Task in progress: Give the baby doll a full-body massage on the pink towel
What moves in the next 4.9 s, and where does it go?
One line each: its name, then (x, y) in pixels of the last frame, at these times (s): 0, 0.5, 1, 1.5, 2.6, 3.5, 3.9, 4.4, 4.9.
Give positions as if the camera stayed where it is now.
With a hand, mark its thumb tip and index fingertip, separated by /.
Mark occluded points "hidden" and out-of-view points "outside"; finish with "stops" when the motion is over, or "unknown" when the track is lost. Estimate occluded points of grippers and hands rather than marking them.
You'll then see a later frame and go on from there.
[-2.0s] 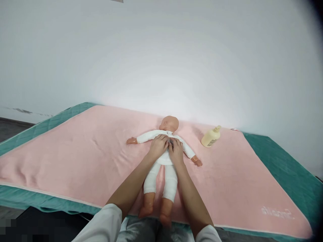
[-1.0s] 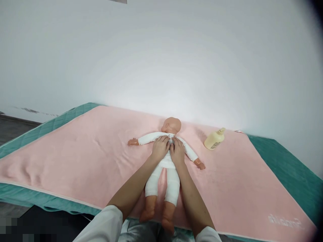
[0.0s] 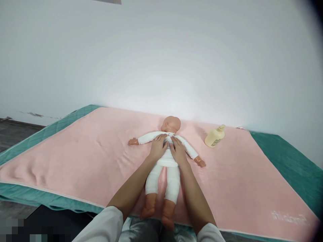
left hand: (167, 142)/(168, 136) (166, 153)/(170, 149) (164, 160)/(166, 161) (165, 154)/(167, 155) (167, 149)/(167, 150) (167, 149)/(168, 148) (167, 149)/(169, 141) (168, 148)/(169, 142) (169, 144)/(169, 141)
right hand: (171, 144)/(170, 137) (174, 159)/(169, 151) (173, 164)/(167, 160) (171, 156)/(167, 156) (172, 149)/(168, 151) (173, 150)/(168, 148) (173, 150)/(170, 142) (173, 148)/(169, 141) (173, 145)/(169, 139)

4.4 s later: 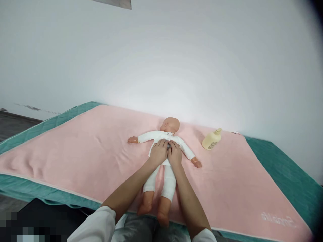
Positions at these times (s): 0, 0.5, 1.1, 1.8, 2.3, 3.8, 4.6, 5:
left hand: (166, 148)/(168, 142) (167, 144)/(168, 141) (166, 141)/(169, 137) (166, 141)/(169, 137) (165, 141)/(167, 135) (162, 158)/(163, 158) (163, 155)/(165, 154) (165, 150)/(165, 149)
right hand: (171, 148)/(167, 141) (171, 145)/(167, 139) (169, 142)/(169, 137) (169, 142)/(168, 136) (168, 142)/(168, 136) (169, 161)/(165, 159) (169, 157)/(165, 155) (170, 152)/(166, 149)

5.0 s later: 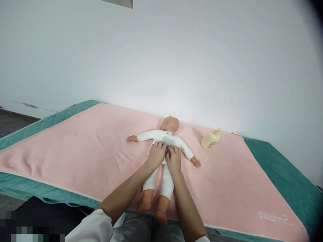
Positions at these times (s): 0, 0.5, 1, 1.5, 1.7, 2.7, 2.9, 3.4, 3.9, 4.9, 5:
left hand: (165, 149)/(165, 148) (165, 149)/(165, 148) (165, 146)/(167, 140) (165, 146)/(167, 140) (167, 143)/(169, 138) (167, 140)/(169, 136) (167, 141)/(168, 137) (167, 140)/(169, 134) (166, 140)/(168, 136) (159, 165)/(162, 160) (159, 165)/(162, 159)
right hand: (169, 151)/(165, 148) (169, 151)/(165, 149) (168, 149)/(166, 142) (168, 149)/(165, 141) (170, 146)/(167, 139) (170, 142)/(166, 137) (169, 143)/(166, 138) (170, 142)/(168, 134) (169, 142)/(166, 136) (169, 167)/(164, 160) (169, 166)/(163, 160)

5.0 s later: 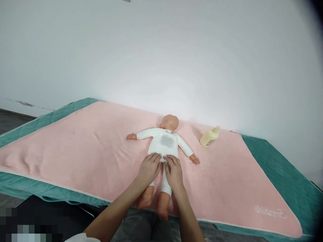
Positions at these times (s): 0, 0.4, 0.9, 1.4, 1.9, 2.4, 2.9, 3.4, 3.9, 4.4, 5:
left hand: (159, 163)/(162, 157) (160, 158)/(163, 154) (161, 158)/(163, 155) (162, 156)/(165, 150) (164, 156)/(164, 151) (168, 155)/(166, 147) (171, 159)/(167, 146) (171, 157)/(167, 143) (163, 141)/(168, 139) (166, 143)/(168, 140) (168, 139)/(170, 135)
right hand: (168, 164)/(163, 158) (169, 161)/(164, 155) (168, 159)/(163, 154) (169, 159)/(164, 152) (168, 158)/(165, 151) (168, 153)/(165, 147) (168, 152)/(166, 146) (168, 150)/(166, 143) (170, 145)/(168, 138) (168, 144)/(166, 139) (172, 139)/(169, 135)

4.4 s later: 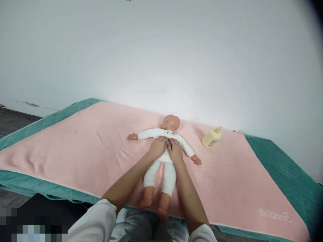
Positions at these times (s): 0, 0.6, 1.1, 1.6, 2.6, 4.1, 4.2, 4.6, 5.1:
left hand: (167, 143)/(169, 140) (169, 139)/(171, 135) (169, 139)/(170, 137) (167, 142)/(170, 139) (161, 161)/(164, 159) (162, 153)/(164, 150) (162, 153)/(164, 151) (165, 148)/(163, 151) (164, 148)/(167, 145)
right hand: (170, 144)/(167, 139) (174, 139)/(170, 135) (171, 139)/(168, 136) (172, 143)/(170, 138) (168, 162)/(163, 159) (170, 154)/(166, 150) (169, 154)/(166, 150) (170, 150)/(166, 150) (171, 150)/(166, 144)

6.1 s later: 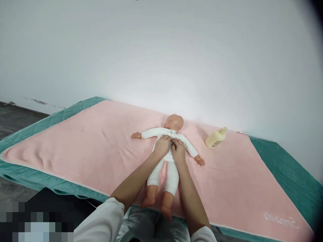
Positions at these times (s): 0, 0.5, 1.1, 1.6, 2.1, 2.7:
left hand: (168, 142)/(172, 141) (168, 139)/(174, 137) (168, 140)/(173, 138) (168, 139)/(173, 134) stops
right hand: (174, 145)/(170, 141) (175, 141)/(171, 137) (173, 141)/(170, 139) (172, 140)/(171, 134) stops

